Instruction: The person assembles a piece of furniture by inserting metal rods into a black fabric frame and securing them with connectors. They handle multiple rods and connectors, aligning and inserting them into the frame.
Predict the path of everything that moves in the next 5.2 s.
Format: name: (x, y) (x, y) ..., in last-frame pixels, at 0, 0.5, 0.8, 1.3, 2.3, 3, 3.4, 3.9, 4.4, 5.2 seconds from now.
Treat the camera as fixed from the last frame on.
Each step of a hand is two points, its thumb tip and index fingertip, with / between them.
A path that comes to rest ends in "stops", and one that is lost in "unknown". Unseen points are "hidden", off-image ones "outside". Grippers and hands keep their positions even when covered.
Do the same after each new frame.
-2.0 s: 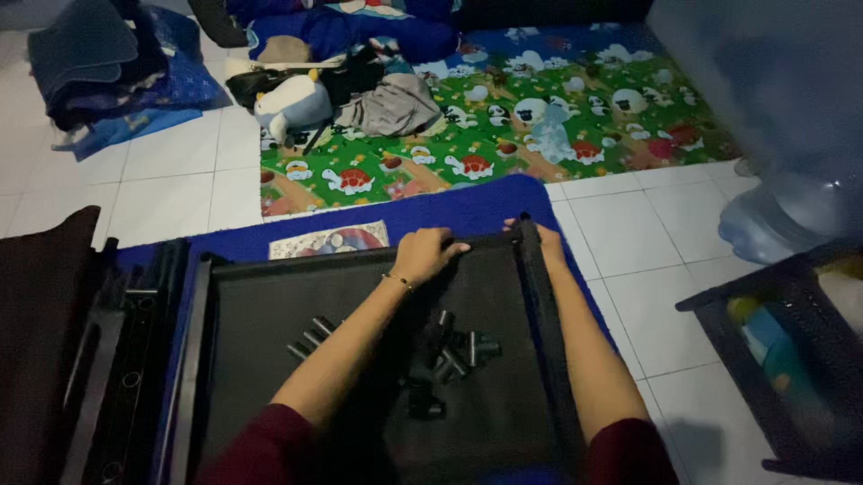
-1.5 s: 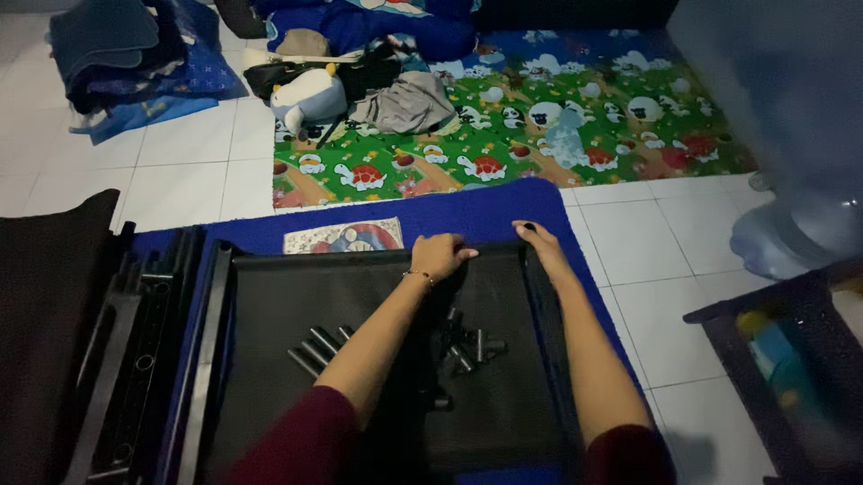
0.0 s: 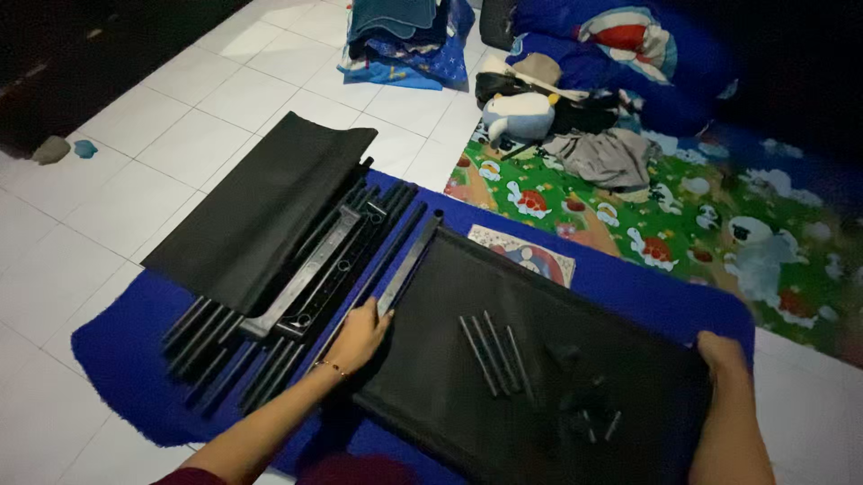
black plastic side bracket: (334, 276) (334, 276) (334, 276) (355, 261) (498, 317) (474, 337) (464, 341) (476, 351) (498, 351) (577, 422)
black plastic side bracket: (307, 269) (307, 269) (307, 269) (315, 272) (245, 279) (286, 312) (271, 308) (270, 342) stops
long black metal rod: hidden hidden hidden hidden hidden hidden hidden (365, 278) (323, 251) (364, 303)
left hand: (391, 313)/(377, 316) (406, 308)/(389, 299) (348, 292)/(344, 276) (319, 286)/(306, 277) (271, 314)/(279, 298) (311, 318)/(309, 311) (342, 316)/(335, 295) (370, 283)/(368, 274) (324, 250)/(341, 238) (382, 319)/(374, 296)
right hand: (694, 330)/(714, 330) (567, 280)/(574, 275) (485, 271)/(487, 260) (344, 281)/(356, 264) (465, 331)/(491, 313) (467, 347)/(467, 350) (483, 345)/(454, 352) (492, 354)/(465, 343) (513, 347)/(490, 352) (588, 368)/(586, 340)

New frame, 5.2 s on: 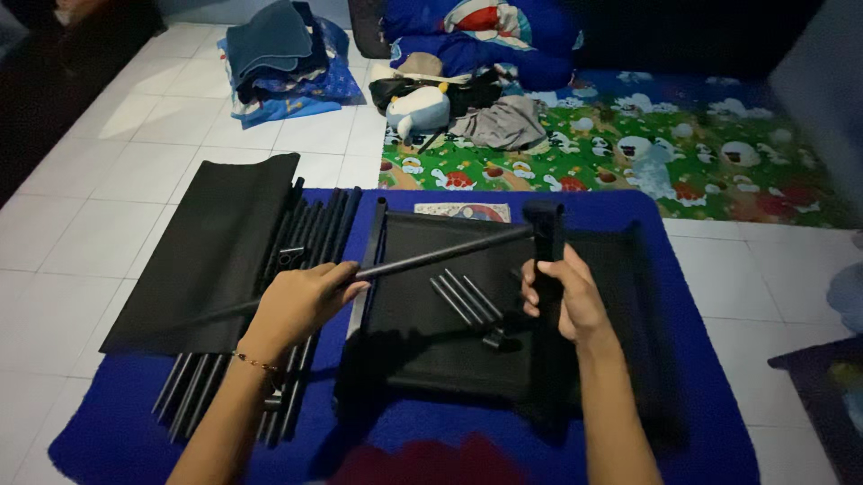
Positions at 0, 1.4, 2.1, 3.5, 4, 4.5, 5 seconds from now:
black plastic side bracket: (547, 303) (549, 291) (609, 177) (531, 358) (534, 343) (539, 347) (526, 345)
long black metal rod: (344, 280) (302, 286) (379, 255) (275, 246) (337, 284) (285, 246) (311, 261)
left hand: (365, 288)/(351, 272) (354, 293)/(353, 276) (380, 271)/(354, 275) (420, 272)/(394, 257) (422, 285)/(386, 290) (418, 262)/(398, 238) (412, 271)/(387, 259)
right hand: (542, 263)/(534, 244) (537, 286)/(540, 267) (584, 196)/(596, 163) (524, 245)/(506, 286) (513, 258)/(511, 278) (531, 231)/(509, 265) (513, 236)/(505, 269)

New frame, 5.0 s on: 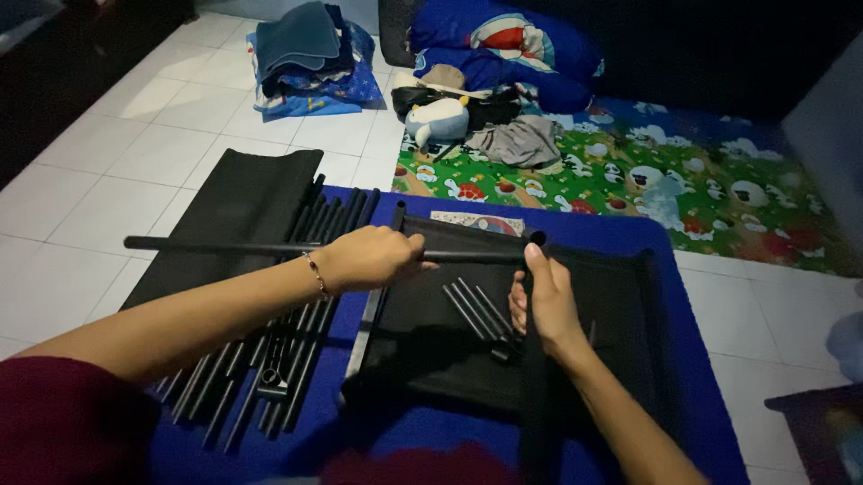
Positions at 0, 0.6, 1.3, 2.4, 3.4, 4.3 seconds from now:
black plastic side bracket: (535, 353) (519, 281) (581, 334) (516, 341) (587, 313) (549, 320)
long black metal rod: (330, 252) (332, 202) (475, 142) (383, 200) (491, 140) (428, 224)
long black metal rod: hidden hidden (350, 278) (347, 217) (344, 172) (372, 316)
left hand: (429, 271)/(404, 257) (415, 222)/(402, 195) (341, 288)/(343, 269) (349, 210)/(352, 209) (345, 197)/(344, 168) (370, 335)/(391, 298)
right hand: (532, 246)/(520, 277) (494, 292)/(500, 300) (564, 307)/(562, 325) (503, 319)/(502, 339) (587, 290)/(576, 289) (534, 314)/(533, 310)

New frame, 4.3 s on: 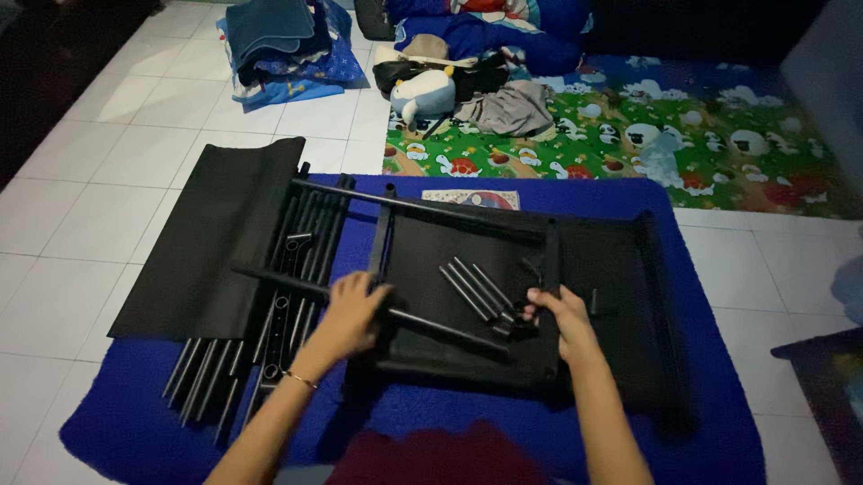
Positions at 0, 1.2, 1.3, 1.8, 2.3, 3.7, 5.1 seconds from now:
black plastic side bracket: (550, 296) (555, 265) (553, 260) (556, 247) (560, 242) (558, 244) (562, 236)
long black metal rod: (421, 209) (396, 143) (429, 116) (373, 126) (384, 121) (414, 167) (407, 152)
long black metal rod: (371, 307) (369, 307) (370, 305) (358, 305) (368, 313) (371, 279) (379, 264)
left hand: (371, 326)/(389, 287) (501, 336)/(489, 317) (501, 335)/(492, 314) (502, 329)/(488, 310) (504, 328)/(489, 310) (449, 308)/(464, 284) (407, 285)/(380, 264)
right hand: (534, 292)/(533, 288) (539, 279)/(540, 265) (542, 274)/(543, 262) (540, 275)/(541, 250) (543, 274)/(547, 250) (537, 274)/(542, 247) (551, 276)/(551, 271)

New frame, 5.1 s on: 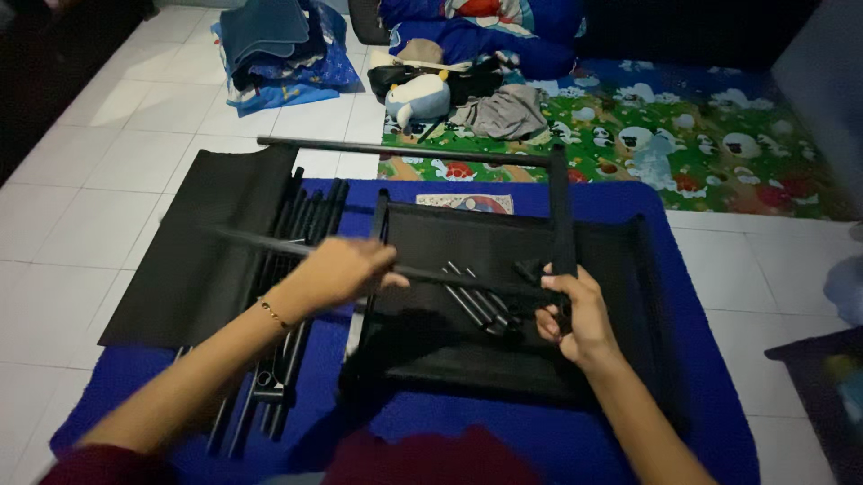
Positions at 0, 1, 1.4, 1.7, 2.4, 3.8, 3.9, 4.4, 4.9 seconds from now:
black plastic side bracket: (562, 240) (637, 239) (657, 218) (663, 208) (519, 291) (577, 279) (555, 294) (548, 335) (579, 340)
long black metal rod: (407, 152) (405, 207) (420, 181) (431, 155) (275, 144) (401, 136) (328, 135) (279, 200) (315, 199)
long black metal rod: (378, 265) (449, 345) (449, 336) (454, 322) (280, 305) (304, 260) (262, 322) (308, 457) (296, 447)
left hand: (405, 287)/(379, 265) (275, 403)/(291, 370) (295, 390)/(301, 369) (300, 363)/(306, 349) (62, 193)/(97, 194) (133, 183)/(179, 160) (170, 157)/(214, 152) outside/(26, 147) (16, 157)/(84, 172)
right hand: (550, 280)/(550, 275) (675, 280)/(648, 275) (686, 268)/(663, 262) (675, 269)/(661, 258) (532, 333)/(516, 336) (560, 337)/(553, 326) (553, 353)/(540, 340) (553, 359)/(529, 370) (542, 232)/(533, 258)

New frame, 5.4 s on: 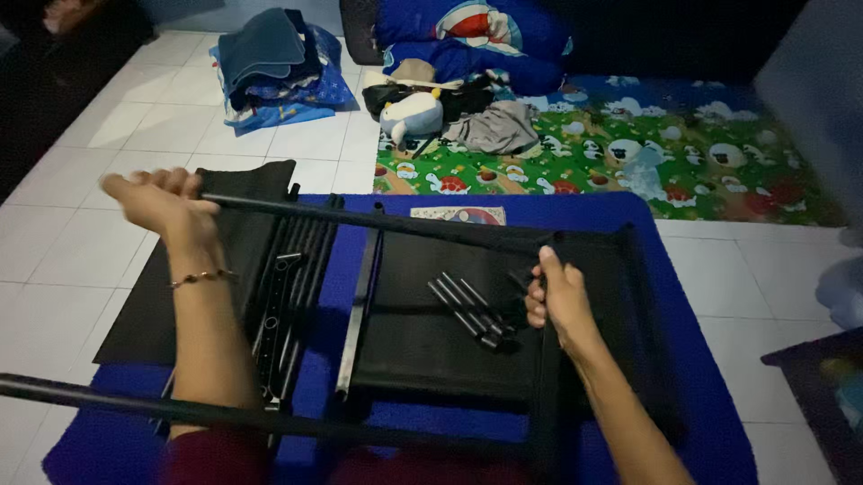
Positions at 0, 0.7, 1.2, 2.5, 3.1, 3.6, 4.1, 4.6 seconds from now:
black plastic side bracket: (547, 353) (556, 357) (656, 308) (639, 317) stops
black plastic side bracket: (272, 323) (272, 323) (272, 323) (261, 323) (265, 342) stops
long black metal rod: (344, 218) (368, 250) (495, 211) (487, 248) stops
long black metal rod: (263, 422) (319, 442) (475, 361) (484, 380) stops
black fabric sheet: (202, 263) (202, 263) (202, 263) (202, 263) (203, 249) (200, 254) (204, 286) (245, 307)
left hand: (108, 183)/(143, 183) (159, 219)/(193, 223) (273, 301)/(321, 297) (287, 309)/(261, 308) (263, 299)/(244, 284) (195, 250)/(206, 253) (210, 319)/(218, 300) (255, 350)/(157, 380)
right hand: (546, 247)/(539, 273) (537, 318)/(541, 318) (646, 269)/(649, 271) (407, 255)/(406, 240) (442, 272)/(450, 237) (408, 364)/(414, 322) (376, 358)/(378, 355) (364, 278)/(365, 271)

